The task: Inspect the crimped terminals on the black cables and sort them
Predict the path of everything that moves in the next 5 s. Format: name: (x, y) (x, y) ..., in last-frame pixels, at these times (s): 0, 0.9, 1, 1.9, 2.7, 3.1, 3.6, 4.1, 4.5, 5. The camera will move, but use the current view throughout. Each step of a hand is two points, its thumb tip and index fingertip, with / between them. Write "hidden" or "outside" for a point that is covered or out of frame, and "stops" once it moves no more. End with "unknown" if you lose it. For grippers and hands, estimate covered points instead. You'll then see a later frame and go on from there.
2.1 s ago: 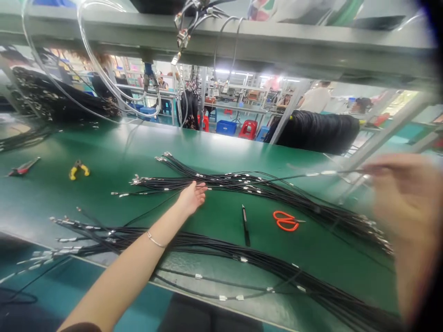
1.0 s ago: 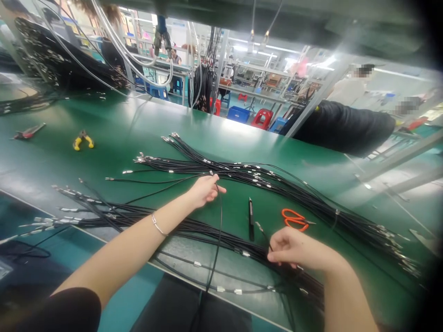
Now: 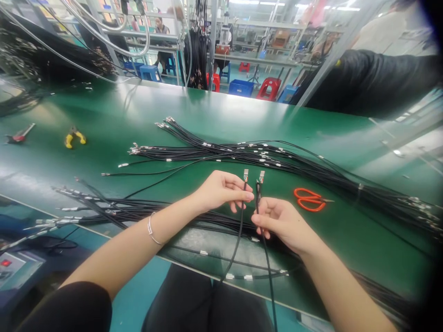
black cable with crimped terminals: (238, 242) (234, 250) (233, 252) (239, 261) stops
left hand: (257, 198)/(252, 193) (262, 207)/(255, 204) (264, 213)/(256, 211) (269, 232)/(274, 214) (271, 234)/(276, 221) stops
right hand: (251, 222)/(262, 219) (247, 221)/(253, 221) (256, 207)/(255, 212) (267, 195)/(279, 213) (261, 197)/(275, 214) stops

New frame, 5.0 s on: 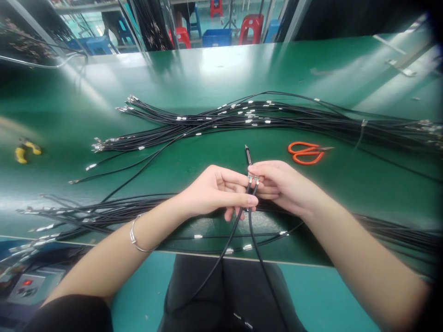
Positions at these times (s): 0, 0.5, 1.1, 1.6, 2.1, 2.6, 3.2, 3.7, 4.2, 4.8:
black cable with crimped terminals: (230, 240) (225, 238) (220, 238) (220, 237) (220, 235) (220, 236) (220, 236) (220, 235) (221, 235) (229, 238)
black pen-shaped tool: (248, 158) (248, 158) (273, 147) (331, 136) (326, 163) (320, 191) (324, 182) (323, 175) (323, 166) (302, 181)
left hand: (260, 206)/(268, 186) (257, 200)/(263, 184) (253, 188)/(258, 176) (252, 186)/(257, 172) (251, 184)/(256, 171) (251, 183)/(257, 169) (251, 183)/(257, 170) (251, 184)/(257, 171) (252, 184)/(257, 172) (258, 190)/(258, 179)
right hand: (247, 169)/(263, 183) (246, 165)/(252, 166) (281, 141)/(287, 119) (304, 135)/(291, 124) unknown

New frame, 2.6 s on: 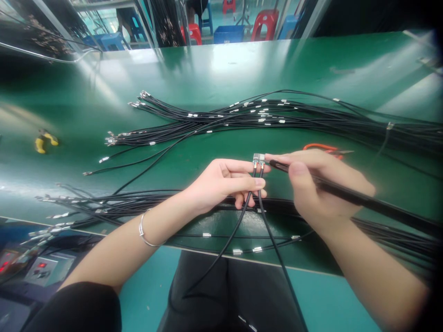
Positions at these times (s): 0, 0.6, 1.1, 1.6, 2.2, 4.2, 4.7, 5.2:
black cable with crimped terminals: (233, 236) (233, 236) (233, 235) (233, 235) (242, 239) (224, 223) hidden hidden
black pen-shaped tool: (353, 196) (357, 186) (356, 179) (355, 169) (328, 184) (258, 170) stops
left hand: (267, 184)/(274, 169) (268, 184)/(273, 170) (268, 185)/(273, 171) (269, 185)/(273, 172) (276, 191)/(274, 180) (28, 194)/(24, 212) (128, 223)/(124, 186) (143, 189)/(141, 176)
right hand: (289, 166)/(276, 159) (289, 161)/(276, 161) (293, 155)/(280, 159) (298, 149)/(286, 153) (278, 166)/(265, 152) unknown

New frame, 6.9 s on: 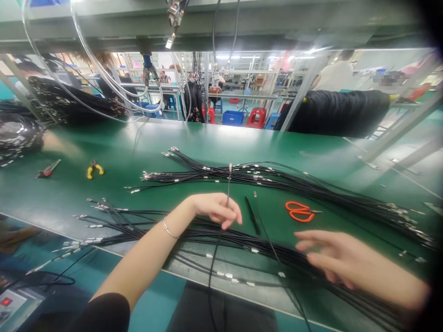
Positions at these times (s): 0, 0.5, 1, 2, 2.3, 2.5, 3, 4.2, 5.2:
black cable with crimped terminals: (216, 249) (214, 245) (223, 247) (225, 251) (225, 254) (230, 256) (237, 262) (240, 264) (242, 262)
left hand: (238, 216)/(239, 220) (237, 198)/(234, 200) (244, 202)/(243, 203) (247, 206)/(250, 201) (248, 212)/(251, 208) (255, 224)/(257, 222) (261, 235)/(265, 233) (264, 237)/(268, 235) (265, 238)/(269, 237)
right hand: (305, 256)/(297, 239) (247, 217)/(254, 219) (242, 218)/(242, 216) (240, 219)/(238, 224) (243, 220)/(240, 226) (260, 197)/(252, 204) (254, 204)/(265, 220) (250, 206)/(260, 225) (250, 206)/(261, 226)

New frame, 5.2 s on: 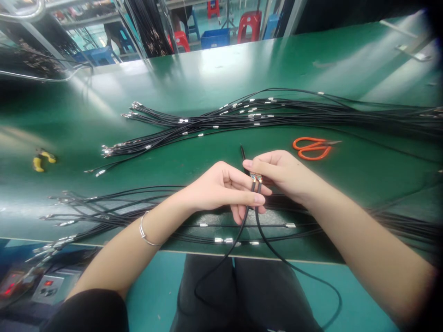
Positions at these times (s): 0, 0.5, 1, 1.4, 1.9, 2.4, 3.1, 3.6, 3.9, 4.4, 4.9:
black cable with crimped terminals: (237, 240) (234, 238) (227, 233) (227, 234) (226, 234) (225, 233) (222, 231) (230, 225) (231, 221) stops
black pen-shaped tool: (244, 157) (244, 157) (244, 157) (244, 157) (244, 157) (244, 157) (257, 151) (324, 125) (308, 141) (303, 153) (305, 151)
left hand: (268, 204)/(274, 197) (266, 197)/(270, 189) (259, 181)/(259, 175) (259, 179)/(259, 173) (259, 181)/(260, 174) (257, 178)/(259, 172) (254, 170)/(250, 140) (257, 169)/(254, 146) (260, 172)/(257, 149) stops
right hand: (242, 161)/(262, 183) (252, 147)/(262, 177) (247, 155)/(256, 167) (249, 151)/(257, 163) (245, 156)/(254, 168) (249, 152)/(256, 163) (260, 160)/(252, 148) (292, 119)/(286, 118) (280, 136)/(270, 134) (274, 148)/(261, 140) (271, 150)/(262, 141)

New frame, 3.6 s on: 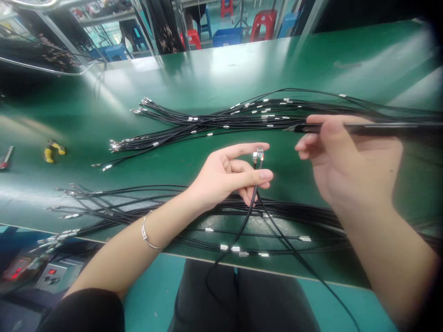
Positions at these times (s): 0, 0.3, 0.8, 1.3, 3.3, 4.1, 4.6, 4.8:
black cable with crimped terminals: (240, 234) (243, 231) (243, 229) (242, 228) (245, 224) stops
black pen-shaped tool: (367, 129) (350, 147) (344, 161) (348, 159) hidden (372, 171) stops
left hand: (276, 175)/(271, 148) (280, 179)/(274, 153) (280, 180)/(274, 153) (278, 181)/(278, 154) (282, 188)/(281, 143) stops
right hand: (321, 121)/(313, 120) (306, 139)/(295, 137) (298, 153)/(286, 143) (294, 155)/(287, 144) unknown

